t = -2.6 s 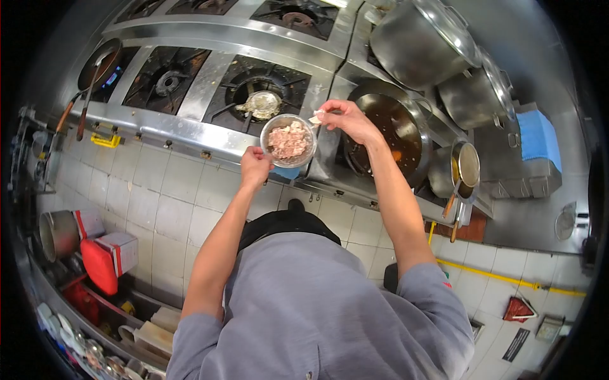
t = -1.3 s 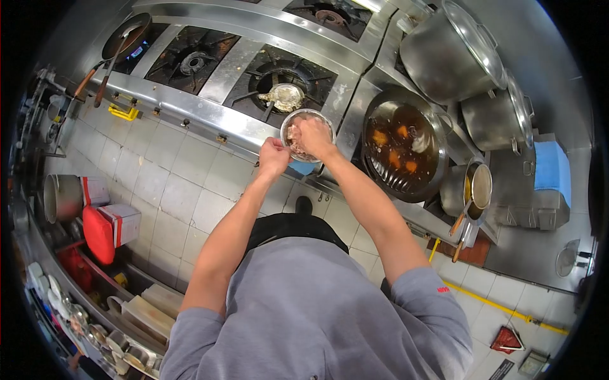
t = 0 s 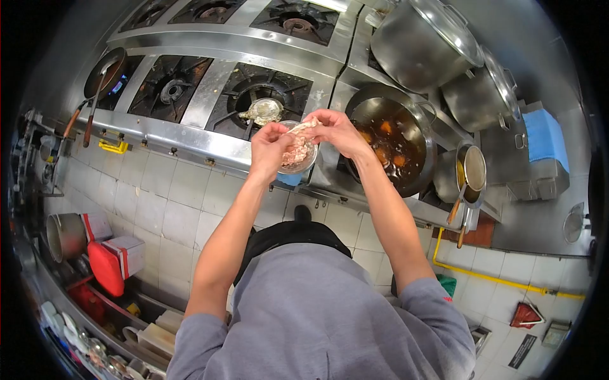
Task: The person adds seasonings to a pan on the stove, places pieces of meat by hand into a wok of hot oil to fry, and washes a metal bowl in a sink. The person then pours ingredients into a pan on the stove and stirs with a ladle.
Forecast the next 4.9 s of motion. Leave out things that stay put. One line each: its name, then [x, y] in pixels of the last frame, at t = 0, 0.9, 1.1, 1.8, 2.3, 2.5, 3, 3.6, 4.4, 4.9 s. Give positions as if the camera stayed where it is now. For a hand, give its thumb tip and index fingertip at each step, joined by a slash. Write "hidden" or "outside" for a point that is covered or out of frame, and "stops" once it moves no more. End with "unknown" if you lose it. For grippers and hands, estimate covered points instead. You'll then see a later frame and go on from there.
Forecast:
floured meat piece: [303, 126] [411, 123] [415, 131] hidden hidden hidden hidden hidden hidden hidden
floured meat piece: hidden hidden hidden hidden hidden [286, 139] [304, 125] [310, 128] [346, 115] [372, 133]
left hand: [294, 135]/[290, 130] [286, 150]/[283, 149] [286, 149]/[283, 148] [286, 132]/[286, 130] [268, 152]/[262, 145] [268, 154]/[263, 148] [278, 145]/[270, 133] [298, 144]/[298, 139] [285, 146]/[284, 145] [283, 152]/[283, 150]
right hand: [308, 129]/[304, 121] [414, 117]/[413, 116] [416, 127]/[417, 125] [331, 131]/[330, 121] [288, 143]/[285, 135] [294, 137]/[291, 131] [312, 120]/[306, 119] [313, 128]/[312, 123] [351, 114]/[347, 109] [380, 125]/[373, 122]

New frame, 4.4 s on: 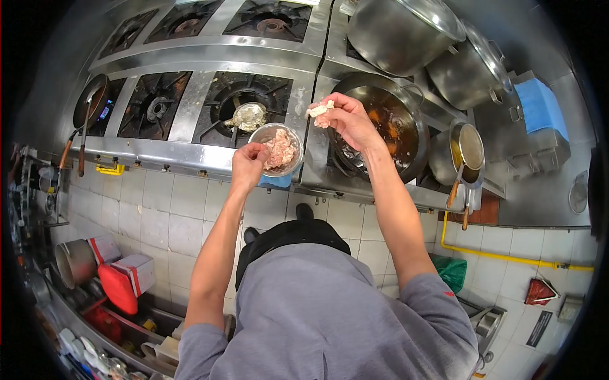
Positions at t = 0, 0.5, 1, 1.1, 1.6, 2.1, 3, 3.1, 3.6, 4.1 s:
floured meat piece: [321, 111] [352, 125] [399, 145] [398, 149] [389, 155] [389, 155] hidden hidden hidden hidden
floured meat piece: hidden hidden hidden hidden hidden hidden [283, 127] [287, 128] [341, 98] [357, 99]
left hand: [268, 150]/[267, 148] [268, 155]/[267, 154] [262, 151]/[261, 150] [262, 149]/[262, 148] [262, 141]/[264, 140] [264, 136]/[262, 135] [255, 153]/[245, 148] [254, 148]/[244, 143] [253, 157]/[243, 152] [257, 159]/[246, 154]
right hand: [326, 109]/[321, 104] [359, 115]/[352, 114] [399, 147]/[400, 141] [398, 150]/[400, 145] [394, 149]/[396, 148] [281, 141]/[282, 134] [283, 122]/[281, 121] [285, 123]/[285, 120] [338, 100]/[346, 94] [358, 94]/[361, 91]

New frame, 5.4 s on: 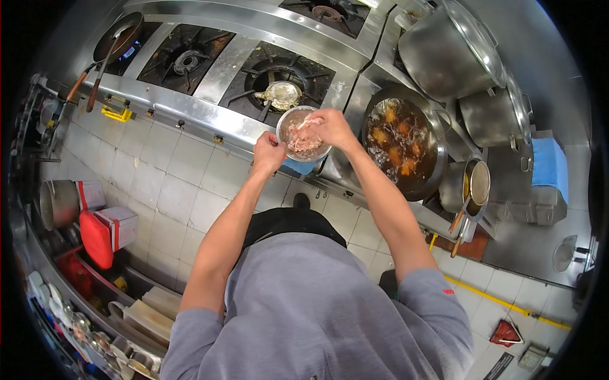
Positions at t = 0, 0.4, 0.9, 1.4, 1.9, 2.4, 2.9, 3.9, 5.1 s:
floured meat piece: [309, 121] [324, 116] [318, 122] [326, 120] [322, 114] [324, 118] [344, 114] [360, 115] [435, 150]
left hand: [283, 141]/[279, 140] [286, 141]/[279, 136] [313, 121]/[311, 116] [295, 129]/[295, 129] [318, 121]/[318, 112] [312, 126]/[313, 124] [306, 135]/[303, 127] [304, 135]/[304, 133] [307, 131]/[304, 126]
right hand: [312, 124]/[310, 118] [327, 113]/[323, 116] [314, 131]/[315, 119] [325, 124]/[323, 120] [330, 116]/[326, 105] [329, 117]/[329, 115] [345, 110]/[341, 104] [365, 108]/[360, 109] [450, 131]/[449, 128]

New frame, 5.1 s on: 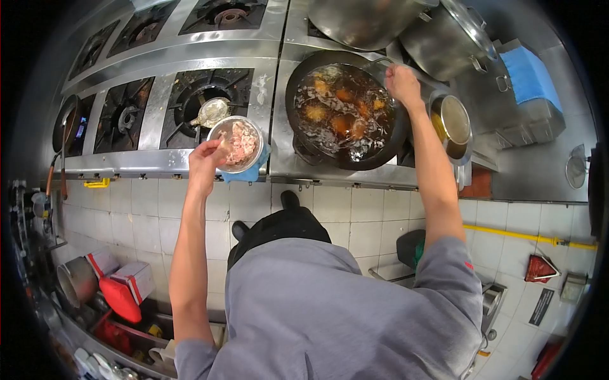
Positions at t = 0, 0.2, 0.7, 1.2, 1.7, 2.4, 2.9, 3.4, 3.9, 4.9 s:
floured meat piece: hidden hidden hidden [230, 128] [236, 122] [240, 129] [248, 128] [332, 124] [324, 138] hidden
left hand: [224, 145]/[223, 140] [225, 139]/[226, 132] [214, 148]/[213, 141] [219, 155]/[215, 143] [228, 135]/[232, 124] [240, 142]/[240, 132] [241, 140]/[245, 131] [220, 152]/[222, 144] [217, 144]/[216, 143] [214, 156]/[214, 151]
right hand: [387, 76]/[386, 74] [298, 99]/[296, 95] [236, 140]/[238, 135] [226, 121]/[226, 122] [229, 123]/[229, 119] [237, 117]/[235, 116] [241, 132]/[240, 123] [329, 125]/[332, 120] [325, 127]/[326, 122] [245, 142]/[242, 141]

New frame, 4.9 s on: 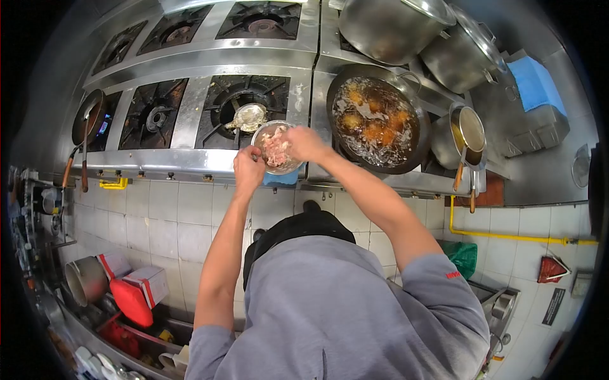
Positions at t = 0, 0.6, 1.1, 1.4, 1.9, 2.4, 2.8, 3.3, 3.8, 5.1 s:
floured meat piece: [283, 139] [326, 117] [410, 138] [409, 137] hidden hidden hidden hidden hidden hidden
floured meat piece: hidden hidden hidden hidden hidden hidden hidden hidden [290, 133] [358, 130]
left hand: [258, 157]/[258, 152] [261, 154]/[249, 143] [258, 152]/[247, 143] [259, 153]/[248, 145] [261, 156]/[257, 154] [262, 158]/[259, 157] [263, 157]/[257, 157] [266, 157]/[260, 155] [264, 157]/[258, 155] [266, 150]/[266, 147]
right hand: [290, 144]/[286, 143] [329, 120]/[326, 111] [410, 132]/[415, 132] [420, 129]/[420, 128] [290, 147]/[284, 139] [286, 147]/[281, 143] [289, 136]/[287, 135] [281, 141]/[282, 134] [295, 125]/[290, 124] [359, 131]/[352, 125]

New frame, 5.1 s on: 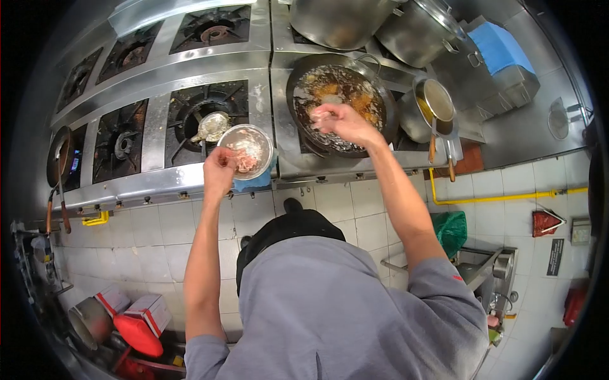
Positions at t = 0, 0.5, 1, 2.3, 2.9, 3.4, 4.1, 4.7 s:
floured meat piece: [321, 120] [362, 134] hidden hidden hidden hidden hidden hidden
floured meat piece: hidden hidden hidden [247, 142] [249, 144] [258, 133] [273, 125] [330, 107]
left hand: [233, 157]/[232, 153] [232, 154]/[231, 141] [228, 146]/[230, 132] [234, 152]/[222, 142] [243, 147]/[240, 147] [244, 142]/[239, 138] stops
right hand: [322, 121]/[314, 116] [363, 130]/[365, 130] [305, 129]/[308, 121] [252, 131]/[249, 134] [248, 139]/[248, 139] [260, 119]/[251, 126] [277, 115]/[268, 114] [329, 103]/[325, 104]

